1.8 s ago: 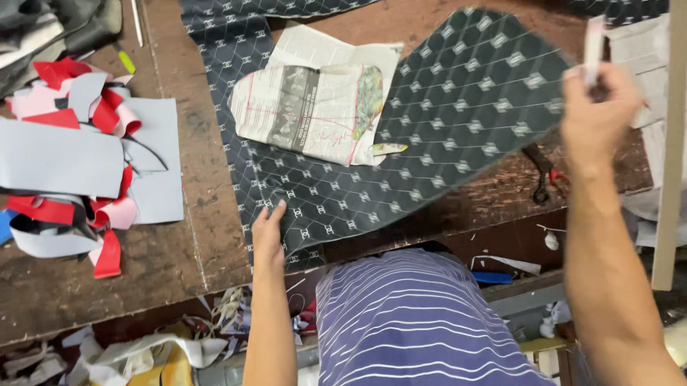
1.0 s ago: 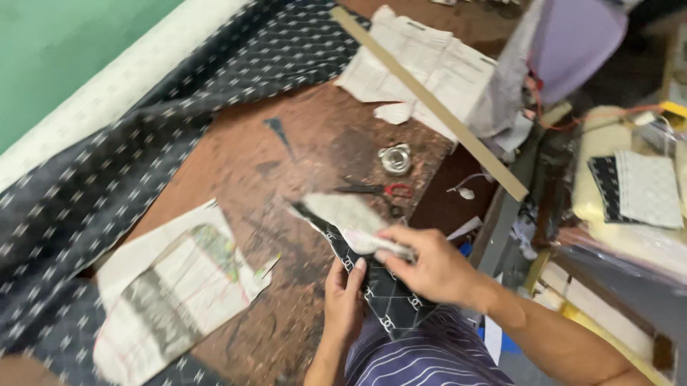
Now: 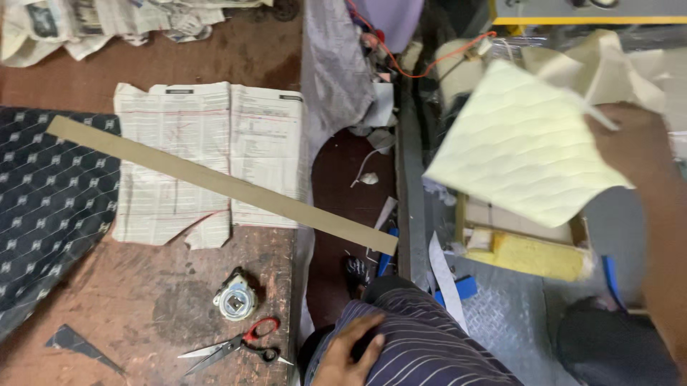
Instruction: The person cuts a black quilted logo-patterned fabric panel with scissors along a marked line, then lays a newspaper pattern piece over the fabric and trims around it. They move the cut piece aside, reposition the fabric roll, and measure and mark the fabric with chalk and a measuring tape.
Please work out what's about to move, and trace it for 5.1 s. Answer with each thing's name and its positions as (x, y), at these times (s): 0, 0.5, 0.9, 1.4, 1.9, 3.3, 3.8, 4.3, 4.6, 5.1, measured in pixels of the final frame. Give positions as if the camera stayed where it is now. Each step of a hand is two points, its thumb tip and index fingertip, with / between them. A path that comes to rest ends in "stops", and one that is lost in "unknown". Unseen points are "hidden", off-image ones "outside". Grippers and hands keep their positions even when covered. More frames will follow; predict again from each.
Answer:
cut black quilted fabric panel with white backing: (524, 145) (500, 116) (500, 116) hidden hidden hidden hidden hidden hidden hidden
white marking pencil: (594, 113) (381, 175) (336, 200) (288, 99) (215, 39) hidden hidden (233, 123) (227, 112) (189, 12)
long tan ruler: (222, 184) (222, 184) (221, 189) (187, 110) (141, 59) hidden hidden (115, 63) stops
left hand: (383, 338)/(382, 314) (350, 351)/(351, 350) (304, 354)/(304, 356) (216, 326)/(214, 322) (251, 280)/(203, 312) outside outside outside outside (62, 70)/(25, 71)
right hand: (590, 123)/(594, 120) (380, 183)/(383, 179) (336, 207)/(337, 202) (284, 107)/(290, 103) (214, 46)/(217, 41) unknown

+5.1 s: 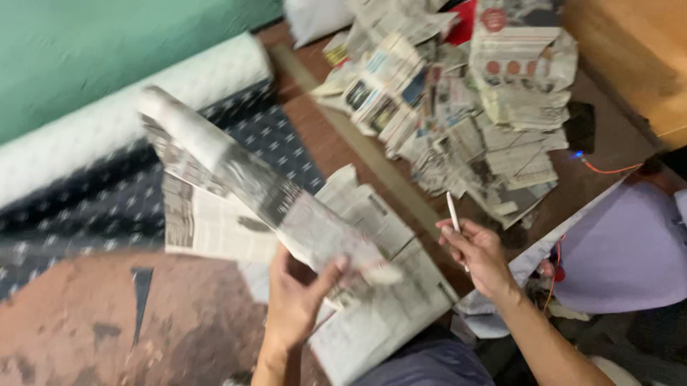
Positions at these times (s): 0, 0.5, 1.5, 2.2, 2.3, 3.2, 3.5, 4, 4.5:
white marking pencil: (455, 223) (496, 200) hidden hidden hidden (561, 145) (573, 185) (532, 184) (435, 207)
rounded newspaper pattern with dark photo band: (263, 198) (427, 182) (516, 121) (511, 134) (513, 150) (472, 88) (403, 89) (390, 128) (390, 128)
left hand: (344, 263)/(325, 226) (515, 234)/(503, 195) (608, 104)/(600, 73) (541, 100)/(520, 71) (535, 113)/(516, 86) (498, 11)/outside (435, 49)/(416, 31) (318, 228)/(297, 214) outside
right hand: (447, 231)/(439, 226) (506, 189)/(480, 197) (554, 162)/(537, 161) (568, 161)/(551, 156) (569, 152)/(550, 148) (558, 139)/(546, 141) (564, 180)/(557, 181) (524, 190)/(518, 188) (436, 214)/(432, 209)

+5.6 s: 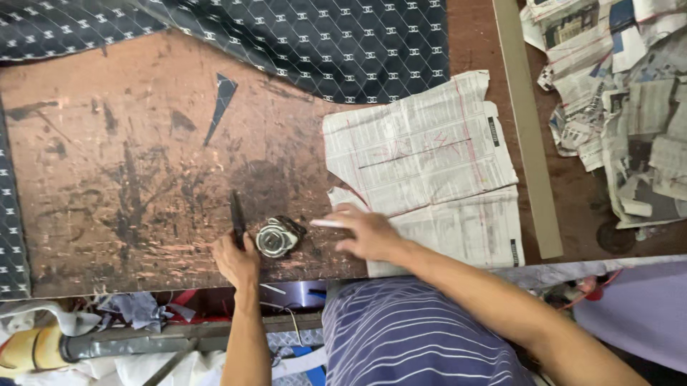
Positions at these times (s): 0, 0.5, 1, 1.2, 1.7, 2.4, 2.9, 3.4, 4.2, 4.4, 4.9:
white marking pencil: (333, 224) (277, 225) (324, 234) (481, 217) (563, 200) (416, 196) (470, 136) (427, 167) (370, 207) (363, 204) (505, 144)
squarish newspaper pattern with red lines: (424, 174) (424, 174) (424, 174) (424, 174) (424, 174) (418, 179) (421, 189) outside outside outside hidden
scissors with red and black handles: (238, 223) (194, 151) (206, 142) (192, 184) (220, 343) (288, 345) (279, 314) (292, 320) (346, 194) (342, 199) (490, 153)
silver tape measure: (278, 238) (277, 242) (327, 246) (459, 213) (569, 204) (568, 210) stops
small triangular black fabric scrap: (222, 101) (222, 101) (217, 107) (211, 147) (189, 268) (185, 268) (185, 268) (185, 268) (185, 268) (185, 268) (159, 295)
left hand: (246, 233)/(232, 231) (213, 155)/(189, 148) (217, 143)/(208, 151) (203, 184)/(199, 188) (208, 330)/(213, 335) (279, 330)/(286, 334) (273, 300)/(283, 305) (276, 310)/(288, 303) (350, 192)/(355, 194) (339, 200)/(341, 195) (195, 301)/(173, 290)
right hand: (339, 250)/(328, 218) (305, 246)/(267, 230) (332, 273)/(329, 229) (458, 237)/(474, 209) (529, 213)/(560, 185) (428, 197)/(422, 193) (472, 141)/(464, 138) (646, 8)/(642, 3) (366, 225)/(365, 197) (352, 219)/(355, 202) (483, 150)/(500, 151)

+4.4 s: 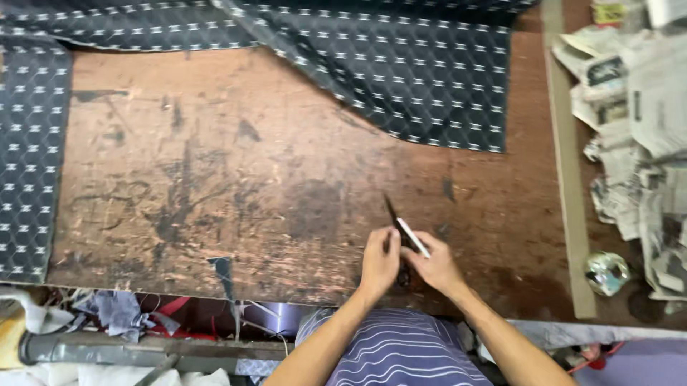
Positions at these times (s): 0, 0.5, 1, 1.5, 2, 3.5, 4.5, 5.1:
white marking pencil: (413, 238) (548, 204) (524, 180) (473, 162) (505, 159) (483, 254) (439, 258) (436, 250)
scissors with red and black handles: (397, 231) (526, 209) (533, 217) stops
small triangular black fabric scrap: (223, 274) (188, 299) hidden hidden hidden hidden hidden hidden
roll of black quilted logo fabric: (322, 48) (322, 48) (322, 48) (305, 44) (309, 68) (319, 129) (283, 139) (265, 131)
left hand: (392, 231)/(393, 227) (221, 311)/(201, 296) (162, 214)/(143, 208) (163, 30)/(179, 39) (170, 92)/(169, 109) (151, 239)/(160, 252) (3, 296)/(8, 308) outside
right hand: (401, 251)/(405, 235) (526, 206)/(540, 209) (506, 182)/(510, 181) (478, 126)/(464, 139) (480, 149)/(481, 156) (471, 224)/(470, 247) (425, 240)/(420, 264) (422, 233)/(416, 251)

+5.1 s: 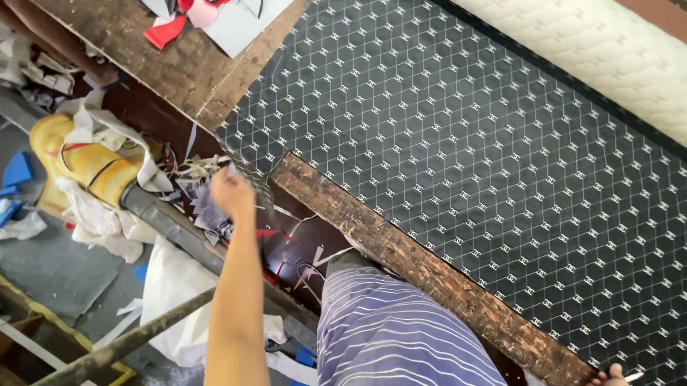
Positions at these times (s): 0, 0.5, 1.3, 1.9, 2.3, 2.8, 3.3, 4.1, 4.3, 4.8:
white marking pencil: (633, 374) (626, 376) (623, 378) outside outside outside outside outside stops
roll of black quilted logo fabric: (472, 150) (480, 158) (470, 178) (438, 201) stops
left hand: (229, 166)/(223, 160) (321, 147)/(299, 120) (316, 156)/(295, 128) (341, 196)/(333, 189) (384, 236)/(375, 232) (371, 234)/(366, 233) (368, 222)/(363, 215) (419, 225)/(408, 226) (420, 236)/(404, 229) (379, 216)/(371, 215)
right hand: (617, 346)/(604, 359) (618, 350)/(604, 361) (607, 353)/(607, 365) (604, 370)/(596, 378) outside outside outside outside outside outside

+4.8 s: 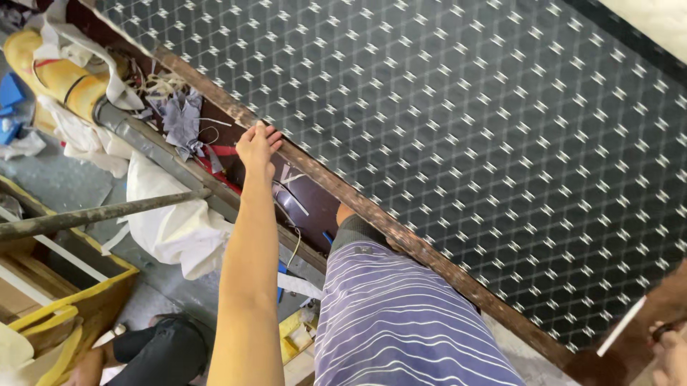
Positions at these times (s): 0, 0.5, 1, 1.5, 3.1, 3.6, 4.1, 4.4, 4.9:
white marking pencil: (622, 326) (622, 326) (622, 326) (622, 326) (622, 326) (622, 326) (622, 326) (622, 326) (595, 312)
scissors with red and black handles: (668, 332) (361, 189) (305, 158) (306, 159) (551, 213) (547, 214) (651, 328) (658, 329) (650, 330)
left hand: (260, 113)/(262, 115) (263, 122)/(271, 126) (272, 134)/(280, 137) (274, 136)/(281, 138) (260, 41)/(250, 16) unknown
right hand: (635, 313)/(659, 299) (377, 233)/(380, 221) (322, 192)/(328, 182) (316, 190)/(326, 180) (514, 212)/(562, 228) (509, 214)/(560, 230) (613, 318)/(655, 335) (632, 346)/(683, 348) (583, 323)/(606, 320)

